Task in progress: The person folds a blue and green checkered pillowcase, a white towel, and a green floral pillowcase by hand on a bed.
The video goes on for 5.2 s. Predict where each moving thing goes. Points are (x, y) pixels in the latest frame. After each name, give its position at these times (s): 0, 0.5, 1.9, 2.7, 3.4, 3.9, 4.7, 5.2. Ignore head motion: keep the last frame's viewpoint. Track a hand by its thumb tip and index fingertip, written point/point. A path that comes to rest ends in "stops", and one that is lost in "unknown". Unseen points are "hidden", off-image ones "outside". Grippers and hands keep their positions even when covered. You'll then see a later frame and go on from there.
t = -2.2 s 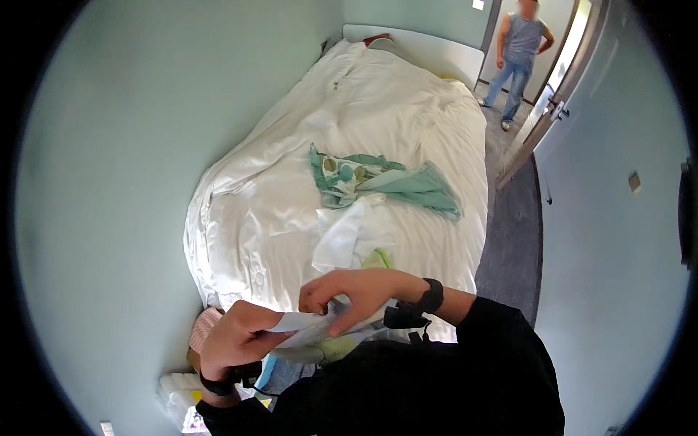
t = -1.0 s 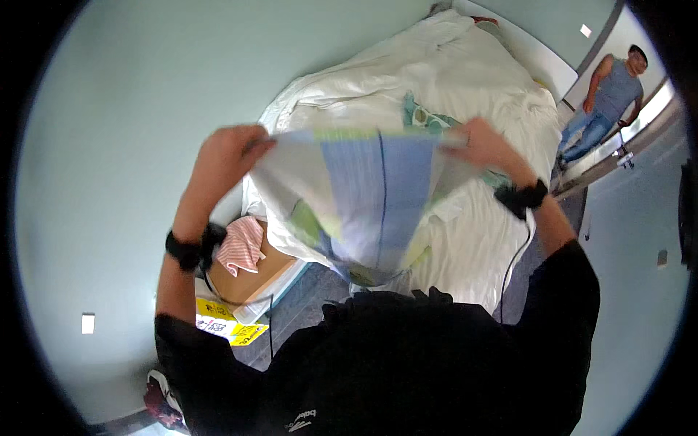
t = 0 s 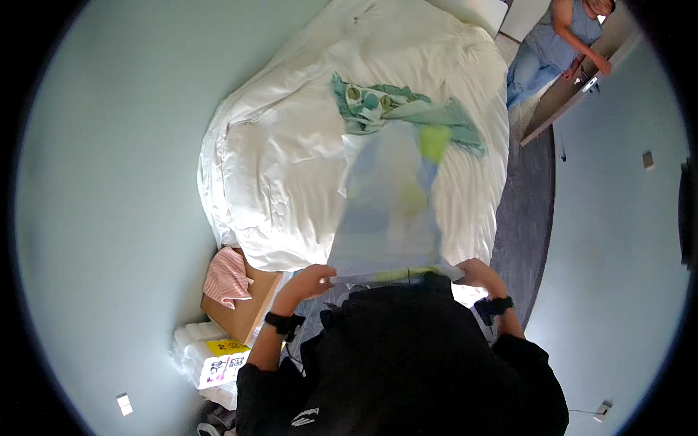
blue and green checkered pillowcase: (390, 207) (393, 96) (298, 44) (321, 172) (329, 188) (341, 199) (330, 187) (282, 141)
left hand: (326, 285)/(332, 277) outside (133, 6)/(141, 12) (267, 84)/(267, 71) (303, 142)/(302, 112) (307, 147)/(320, 122) (298, 95)/(301, 72) (178, 10)/outside
right hand: (455, 284)/(455, 271) outside outside (293, 80)/(317, 78) (333, 143)/(317, 124) (339, 138)/(338, 124) (288, 95)/(298, 76) (322, 67)/(341, 48)

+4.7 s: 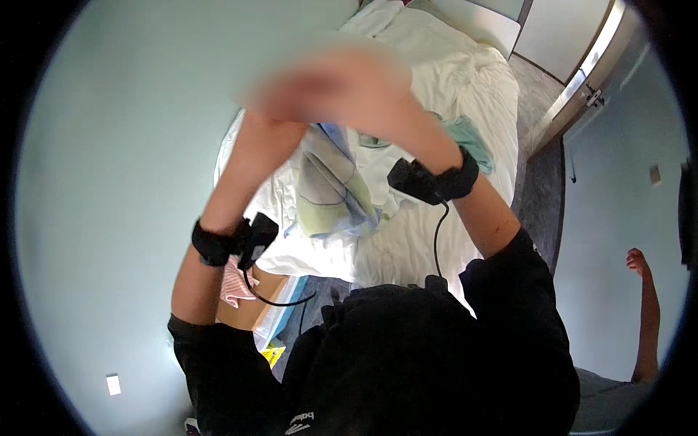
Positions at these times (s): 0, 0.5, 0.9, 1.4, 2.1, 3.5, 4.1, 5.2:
blue and green checkered pillowcase: (330, 180) (294, 140) (321, 71) (353, 57) (342, 60) (406, 62) (381, 145) (377, 160)
left hand: (309, 102)/(312, 83) (215, 23)/(236, 2) (188, 1)/outside outside outside (392, 144)/(398, 125) (352, 82)/(362, 52) (364, 72)/(344, 51)
right hand: (300, 100)/(310, 86) (331, 80)/(349, 65) outside outside outside unknown

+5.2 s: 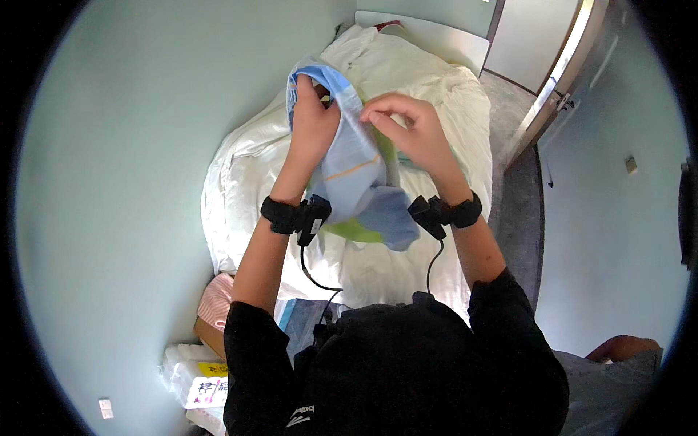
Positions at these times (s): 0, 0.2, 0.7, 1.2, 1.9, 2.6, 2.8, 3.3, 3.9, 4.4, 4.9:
blue and green checkered pillowcase: (354, 169) (341, 168) (332, 153) (349, 165) (381, 154) (380, 105) (403, 125) (402, 158) (390, 133) (374, 165) (364, 192)
left hand: (340, 93)/(323, 76) (328, 91)/(309, 80) (308, 93)/(297, 80) (285, 98)/(285, 89) (389, 189)/(387, 173) (395, 109)/(394, 100) (375, 140)/(364, 142) (352, 209)/(346, 196) (422, 145)/(395, 125) (362, 126)/(354, 118) (339, 229)/(341, 214)
right hand: (371, 123)/(366, 108) (346, 139)/(343, 112) (346, 138)/(344, 112) (394, 187)/(377, 160) (376, 48)/(371, 46) (407, 50)/(395, 42) (486, 42)/(483, 33) (463, 86)/(464, 83) (385, 87)/(377, 77) (396, 110)/(380, 97) (417, 106)/(403, 99)

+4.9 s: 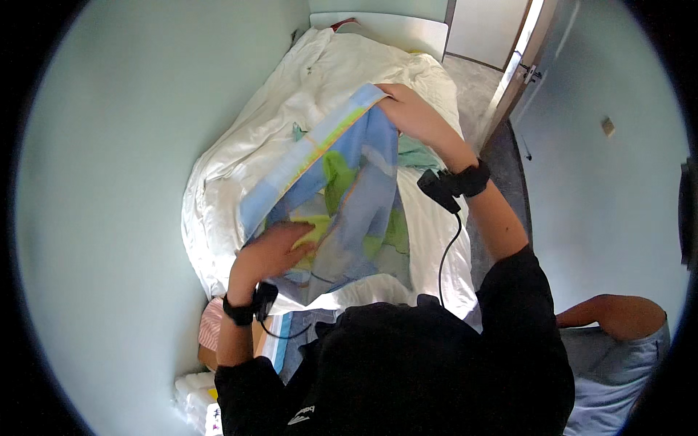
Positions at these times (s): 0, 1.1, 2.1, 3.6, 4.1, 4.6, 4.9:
blue and green checkered pillowcase: (333, 202) (382, 162) (370, 170) (408, 139) (395, 209) (373, 285) (368, 296)
left hand: (314, 243)/(314, 226) (304, 111)/(319, 114) (319, 153)/(317, 149) (295, 125)/(295, 121) (274, 254)/(286, 258) (313, 365)/(318, 354) (311, 369)/(313, 349)
right hand: (375, 103)/(360, 98) (499, 185)/(482, 166) (403, 130)/(403, 119) (525, 114)/(517, 108) (489, 223)/(488, 220) (498, 271)/(500, 272) (455, 317)/(448, 309)

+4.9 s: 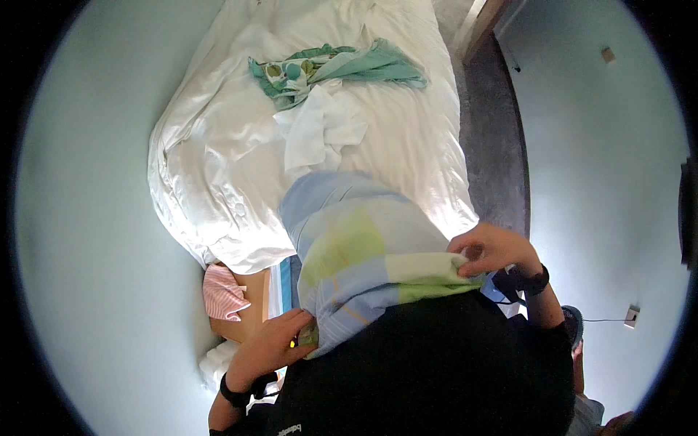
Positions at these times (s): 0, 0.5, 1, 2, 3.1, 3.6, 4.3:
blue and green checkered pillowcase: (360, 256) (367, 251) (362, 247) (258, 165) (258, 185) (265, 208) (276, 197)
left hand: (313, 348)/(311, 326) (326, 337)/(329, 321) (323, 334)/(325, 326) (130, 193)/(121, 182) (192, 153)/(174, 155) (211, 147)/(209, 123) (233, 157)/(223, 118)
right hand: (462, 272)/(454, 261) (455, 186)/(453, 184) (462, 220)/(452, 214) (486, 30)/(484, 16) (250, 90)/(242, 77) (237, 117)/(228, 108) (220, 155)/(214, 146)

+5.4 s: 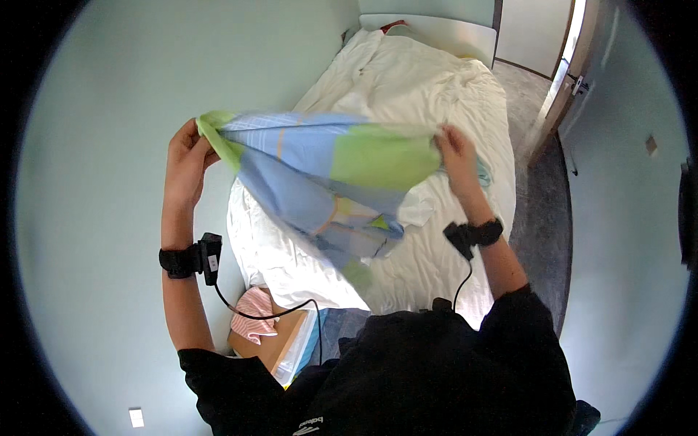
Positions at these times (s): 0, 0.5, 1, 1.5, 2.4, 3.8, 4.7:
blue and green checkered pillowcase: (327, 180) (353, 169) (350, 165) (354, 169) (385, 137) (393, 235) (400, 244)
left hand: (211, 130)/(219, 123) (202, 141)/(205, 130) (216, 106)/(220, 96) (236, 118)/(238, 96) (198, 110)/(206, 92) (350, 289)/(350, 289) (355, 320)/(356, 322)
right hand: (434, 137)/(431, 131) (444, 75)/(446, 69) (475, 140)/(470, 133) (466, 124)/(462, 112) (550, 46)/(537, 31) (445, 300)/(452, 299) (472, 306)/(473, 311)

